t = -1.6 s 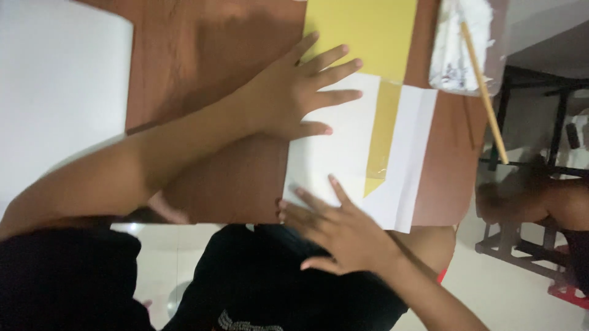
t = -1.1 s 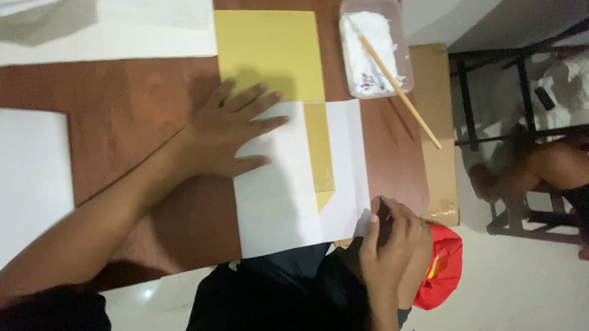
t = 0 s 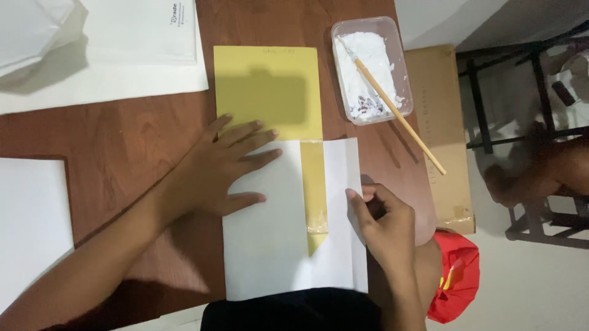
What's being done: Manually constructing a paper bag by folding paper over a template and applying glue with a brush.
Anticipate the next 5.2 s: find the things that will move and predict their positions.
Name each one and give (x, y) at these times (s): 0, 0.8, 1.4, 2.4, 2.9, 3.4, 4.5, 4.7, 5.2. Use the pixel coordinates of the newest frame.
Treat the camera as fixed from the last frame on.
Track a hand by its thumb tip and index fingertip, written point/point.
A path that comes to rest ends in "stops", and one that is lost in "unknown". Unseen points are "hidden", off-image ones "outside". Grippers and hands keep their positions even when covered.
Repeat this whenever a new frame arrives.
white paper sheet folded into a bag: (290, 217) (294, 219) (294, 219) (295, 220) (297, 220) (297, 220) (277, 224) stops
left hand: (265, 197)/(279, 153) (274, 192)/(282, 143) (276, 185)/(285, 148) (274, 187)/(287, 149) (274, 188)/(288, 150) (275, 187)/(287, 149) (273, 189)/(288, 146) (272, 189)/(291, 153) (274, 186)/(293, 160)
right hand: (351, 194)/(352, 197) (358, 170)/(360, 175) (360, 167)/(362, 173) (358, 190)/(366, 199) (359, 188)/(366, 198) (361, 188)/(365, 199) (293, 295)/(301, 248) (292, 299)/(297, 258) (321, 225)/(314, 214)

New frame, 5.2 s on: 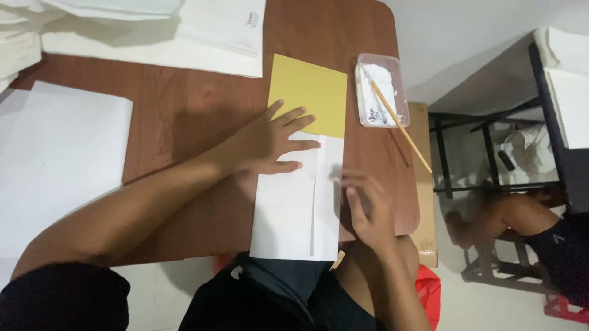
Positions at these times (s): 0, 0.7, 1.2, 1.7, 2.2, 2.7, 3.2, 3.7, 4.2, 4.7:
white paper sheet folded into a bag: (297, 197) (296, 196) (294, 197) (295, 193) (296, 193) (306, 193) stops
long wooden glue brush: (396, 120) (396, 120) (396, 120) (396, 120) (396, 120) (396, 120) (396, 120) (408, 106) (437, 56) (468, 95)
left hand: (299, 164)/(319, 145) (300, 163)/(322, 144) (299, 164)/(319, 145) (298, 163)/(317, 142) (297, 159)/(316, 132) (298, 159)/(308, 129) (289, 150)/(309, 130) (284, 152)/(308, 132) (285, 152)/(308, 134) (294, 150)/(309, 133)
right hand: (344, 189)/(338, 181) (302, 226)/(313, 179) (282, 312)/(300, 244) (340, 279)/(333, 285) (309, 253)/(326, 229) (353, 231)/(364, 234) (405, 187)/(395, 209) (431, 124)/(424, 126) (463, 36)/(455, 43) (499, 85)/(485, 88)

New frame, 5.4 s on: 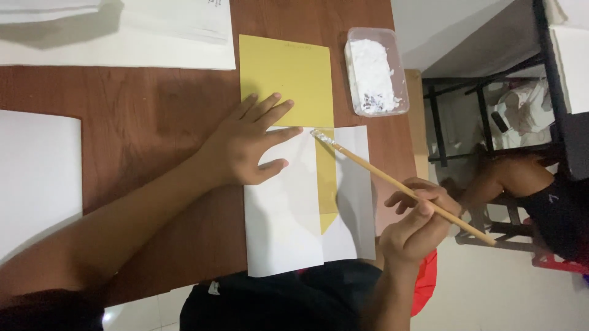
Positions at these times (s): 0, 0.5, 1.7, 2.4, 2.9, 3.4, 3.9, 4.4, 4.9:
long wooden glue brush: (402, 188) (402, 192) (402, 192) (427, 151) (415, 133) (390, 186) (392, 203) (442, 277) (395, 279)
left hand: (282, 159)/(300, 130) (283, 165)/(298, 131) (288, 180)/(298, 133) (290, 176)/(301, 134) (300, 189)/(299, 134) (298, 190)/(299, 135) (298, 194)/(299, 134) (277, 163)/(296, 139) (277, 161)/(273, 147)
right hand: (437, 209)/(421, 190) (432, 206)/(405, 196) (427, 211)/(402, 194) (450, 149)/(423, 153) (437, 139)/(403, 141) (411, 204)/(387, 203) (406, 210)/(381, 208) (495, 307)/(472, 290) (438, 305)/(422, 306)

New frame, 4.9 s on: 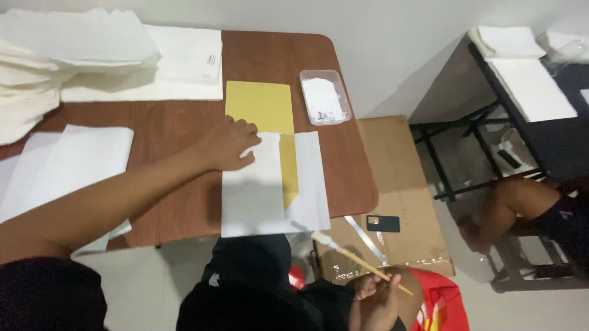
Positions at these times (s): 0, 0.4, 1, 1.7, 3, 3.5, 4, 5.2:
white paper sheet folded into a bag: (272, 182) (272, 182) (272, 182) (283, 163) (276, 157) stops
yellow cardboard template: (260, 125) (260, 125) (260, 125) (268, 106) stops
long wooden glue brush: (364, 264) (389, 279) (384, 157) (372, 150) (344, 102) (327, 103) (327, 83) (333, 92)
left hand: (252, 155)/(250, 147) (250, 165)/(258, 146) (257, 164)/(267, 144) (255, 152)/(262, 130) (271, 160)/(266, 129) (271, 160)/(267, 129) (274, 158)/(269, 130) (275, 158)/(267, 129)
right hand: (398, 277)/(382, 278) (420, 312)/(407, 313) (397, 159)/(400, 160) (371, 149)/(365, 159) (320, 106)/(312, 113) (296, 108)/(300, 117) (306, 95)/(303, 110) (307, 95)/(304, 105)

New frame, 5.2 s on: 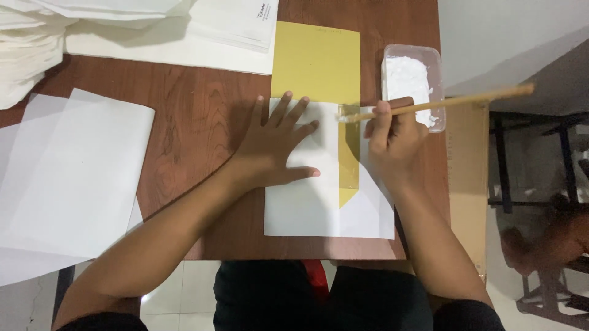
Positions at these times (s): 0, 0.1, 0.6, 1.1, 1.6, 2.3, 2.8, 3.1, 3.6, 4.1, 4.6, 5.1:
long wooden glue brush: (433, 105) (440, 103) (450, 101) (429, 114) (443, 117) (400, 90) (446, 121) (377, 167) (490, 202) (518, 100) (526, 170) (428, 209)
left hand: (319, 174)/(314, 128) (320, 174)/(314, 128) (319, 180)/(316, 126) (320, 183)/(320, 123) (318, 186)/(318, 121) (319, 195)/(320, 119) stops
right hand: (387, 102)/(378, 114) (394, 104)/(382, 114) (399, 105)/(384, 117) (382, 107)/(374, 124) (390, 107)/(376, 118) (373, 105)/(366, 123) (382, 121)/(376, 134) (344, 156)/(352, 162) (441, 177)/(411, 180) (489, 93)/(476, 105) (511, 159)/(473, 152) (387, 183)/(376, 186)

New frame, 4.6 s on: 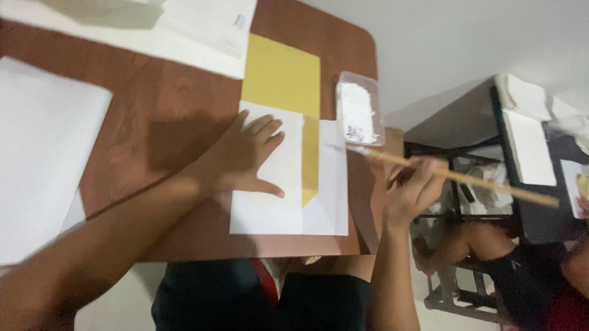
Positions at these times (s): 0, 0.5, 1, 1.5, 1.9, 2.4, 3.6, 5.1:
long wooden glue brush: (446, 173) (380, 206) (392, 212) (392, 226) (391, 223) (390, 207) (464, 134) (386, 217)
left hand: (281, 195)/(282, 138) (284, 198)/(282, 136) (283, 199)/(282, 137) (283, 202)/(283, 134) (283, 204)/(285, 133) (282, 204)/(285, 133) (281, 201)/(283, 129) (285, 204)/(297, 144)
right hand: (437, 165)/(411, 160) (348, 184)/(337, 188) (352, 193)/(339, 200) (348, 201)/(340, 204) (347, 200)/(336, 205) (347, 192)/(338, 197) (431, 126)/(417, 138) (348, 200)/(336, 199)

